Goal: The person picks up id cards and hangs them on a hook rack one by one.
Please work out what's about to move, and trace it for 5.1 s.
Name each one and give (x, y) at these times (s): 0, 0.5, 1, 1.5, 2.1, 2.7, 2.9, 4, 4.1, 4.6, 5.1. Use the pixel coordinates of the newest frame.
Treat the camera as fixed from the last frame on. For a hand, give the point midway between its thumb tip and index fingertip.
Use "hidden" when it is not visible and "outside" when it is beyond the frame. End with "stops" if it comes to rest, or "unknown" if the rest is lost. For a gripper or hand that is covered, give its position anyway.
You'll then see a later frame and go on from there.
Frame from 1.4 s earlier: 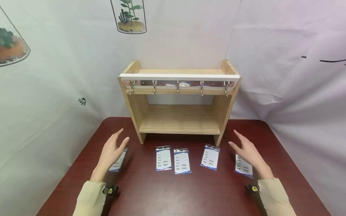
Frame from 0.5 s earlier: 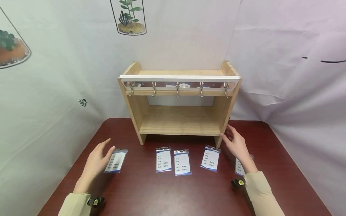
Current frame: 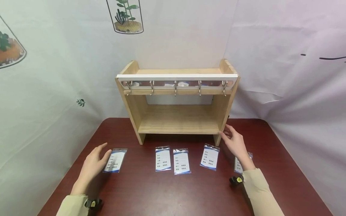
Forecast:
white and blue ID card in clear sleeve: (115, 161) (115, 161) (115, 161) (115, 161) (116, 162) (118, 162) (118, 162) (119, 159) (120, 157) (127, 150) (138, 143)
left hand: (103, 149) (102, 155) (102, 159) (108, 158) (109, 159) (111, 160) (111, 160) (112, 154) (112, 152) (119, 144) (129, 138)

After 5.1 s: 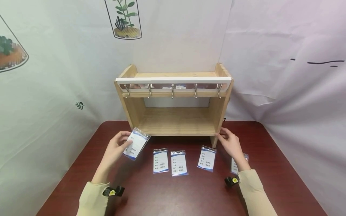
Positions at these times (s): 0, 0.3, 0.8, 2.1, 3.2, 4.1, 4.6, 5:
white and blue ID card in clear sleeve: (136, 143) (144, 141) (162, 139) (206, 126) (218, 111) (218, 111) (216, 112) (215, 114)
left hand: (128, 139) (136, 136) (155, 135) (198, 123) (211, 107) stops

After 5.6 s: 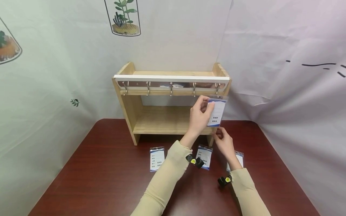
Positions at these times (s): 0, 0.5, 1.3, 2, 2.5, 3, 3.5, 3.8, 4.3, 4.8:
left hand: (213, 102) (213, 100) (212, 100) (212, 100) (211, 100) (205, 107) (190, 111) (181, 115) (165, 121) (155, 126)

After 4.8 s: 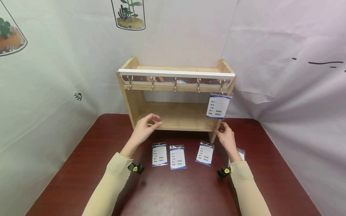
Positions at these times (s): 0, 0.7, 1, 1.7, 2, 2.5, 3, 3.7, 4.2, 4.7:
left hand: (158, 122) (155, 136) (152, 141) (149, 143) (150, 145) (151, 148) stops

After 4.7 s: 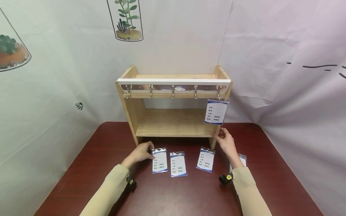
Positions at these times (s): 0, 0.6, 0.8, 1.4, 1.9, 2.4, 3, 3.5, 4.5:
white and blue ID card in clear sleeve: (159, 161) (160, 163) (160, 162) (160, 160) (161, 157) (164, 156) (169, 152) (174, 150) (189, 138)
left hand: (150, 156) (151, 156) (151, 154) (151, 151) (151, 148) (154, 146) (160, 143) (165, 141) (180, 129)

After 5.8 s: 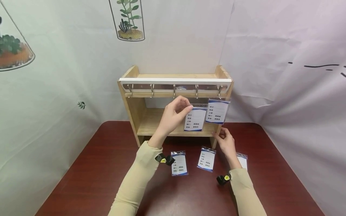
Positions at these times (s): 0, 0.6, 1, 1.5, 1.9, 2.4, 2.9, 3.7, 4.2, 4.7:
white and blue ID card in clear sleeve: (196, 118) (197, 112) (198, 112) (196, 113) (195, 113) (196, 113) (196, 112) (196, 111) stops
left hand: (189, 106) (190, 99) (191, 98) (190, 98) (190, 98) (191, 98) (190, 98) (191, 98) (190, 98) (191, 103)

